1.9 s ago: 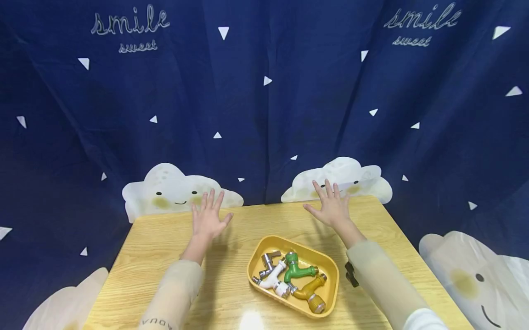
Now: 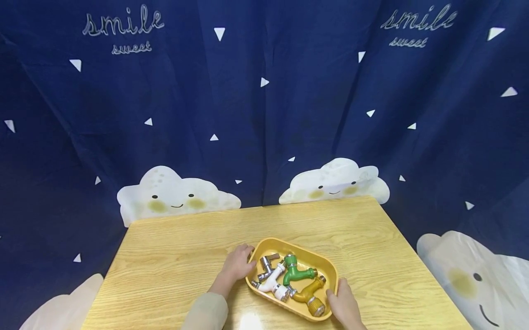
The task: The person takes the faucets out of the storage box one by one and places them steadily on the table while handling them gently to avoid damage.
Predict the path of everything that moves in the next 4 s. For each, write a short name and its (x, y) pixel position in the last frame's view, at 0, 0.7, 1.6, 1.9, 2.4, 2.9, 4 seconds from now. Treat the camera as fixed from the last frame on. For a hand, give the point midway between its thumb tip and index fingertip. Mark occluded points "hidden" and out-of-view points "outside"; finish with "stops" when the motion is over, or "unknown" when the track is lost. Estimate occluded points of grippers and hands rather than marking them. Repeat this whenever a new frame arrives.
yellow plastic storage box: (292, 279) (286, 276) (266, 269) (259, 269) (245, 268) (236, 269) (221, 270)
yellow faucet: (309, 294) (305, 289) (285, 277) (279, 276) (266, 275) (258, 275) (243, 274)
green faucet: (294, 272) (288, 270) (267, 263) (261, 262) (249, 262) (240, 263) (225, 264)
white faucet: (273, 282) (267, 281) (249, 279) (243, 279) (232, 279) (222, 280) (208, 283)
left hand: (257, 255) (250, 256) (229, 258) (222, 259) (209, 261) (200, 262) (183, 267)
right hand: (334, 287) (329, 277) (308, 260) (300, 258) (287, 257) (278, 257) (263, 255)

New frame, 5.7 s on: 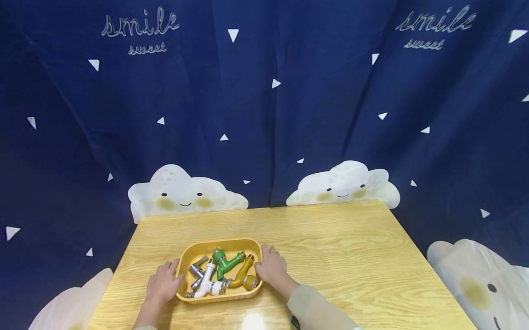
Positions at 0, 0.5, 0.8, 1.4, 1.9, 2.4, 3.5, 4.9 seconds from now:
yellow faucet: (242, 275) (242, 275) (242, 275) (239, 279) (238, 281) (237, 282) (235, 271) (273, 237)
right hand: (262, 255) (251, 248) (240, 262) (242, 277) (243, 283) (241, 286) (236, 274) (270, 237)

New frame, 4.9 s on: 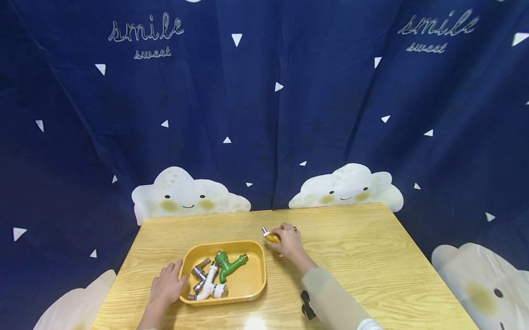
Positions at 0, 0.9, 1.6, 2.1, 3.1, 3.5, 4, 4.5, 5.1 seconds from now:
yellow faucet: (275, 239) (280, 251) (279, 252) (279, 253) (285, 253) stops
right hand: (272, 240) (281, 252) (281, 253) (281, 253) (251, 241) (235, 255) (228, 266) stops

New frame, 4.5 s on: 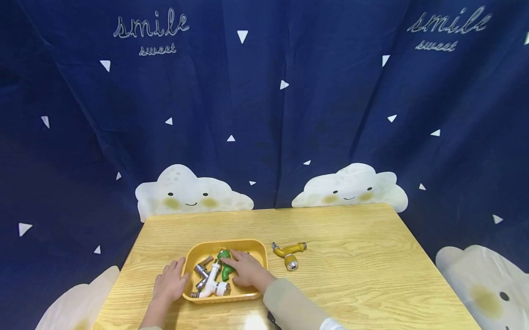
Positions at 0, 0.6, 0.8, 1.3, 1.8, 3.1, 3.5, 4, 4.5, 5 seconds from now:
green faucet: (226, 266) (229, 266) (231, 266) (232, 266) (233, 269) (236, 269) (236, 260) (248, 243) (275, 233) (303, 232)
right hand: (230, 268) (233, 267) (235, 266) (235, 267) (233, 271) (236, 270) (235, 260) (246, 242) (274, 231) (301, 231)

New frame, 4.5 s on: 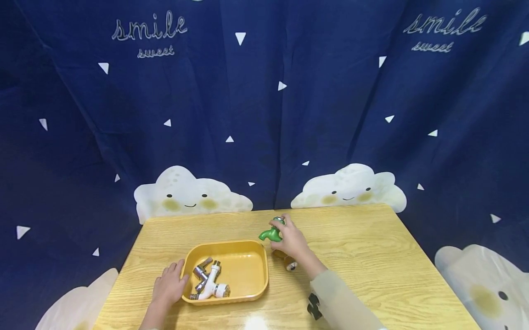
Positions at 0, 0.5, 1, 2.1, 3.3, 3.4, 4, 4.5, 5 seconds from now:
green faucet: (274, 234) (302, 233) (321, 242) (324, 248) (326, 252) stops
right hand: (273, 232) (300, 231) (321, 240) (326, 247) (280, 238) (273, 240) (233, 261) (216, 277) (211, 289)

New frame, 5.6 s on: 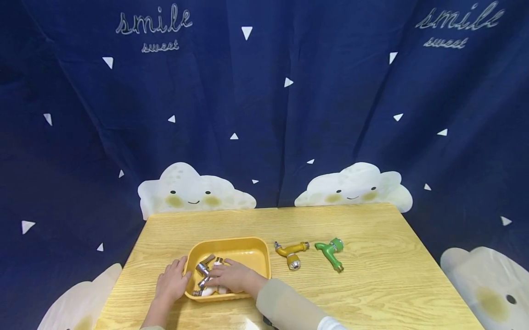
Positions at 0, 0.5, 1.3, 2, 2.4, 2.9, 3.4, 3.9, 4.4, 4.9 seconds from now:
white faucet: (212, 289) (214, 289) (219, 286) (223, 279) (224, 271) (233, 257) (252, 255) (274, 258) (288, 273) (290, 282)
right hand: (218, 285) (219, 285) (222, 283) (227, 282) (229, 274) (236, 262) (256, 260) (277, 264) (290, 278) (291, 288)

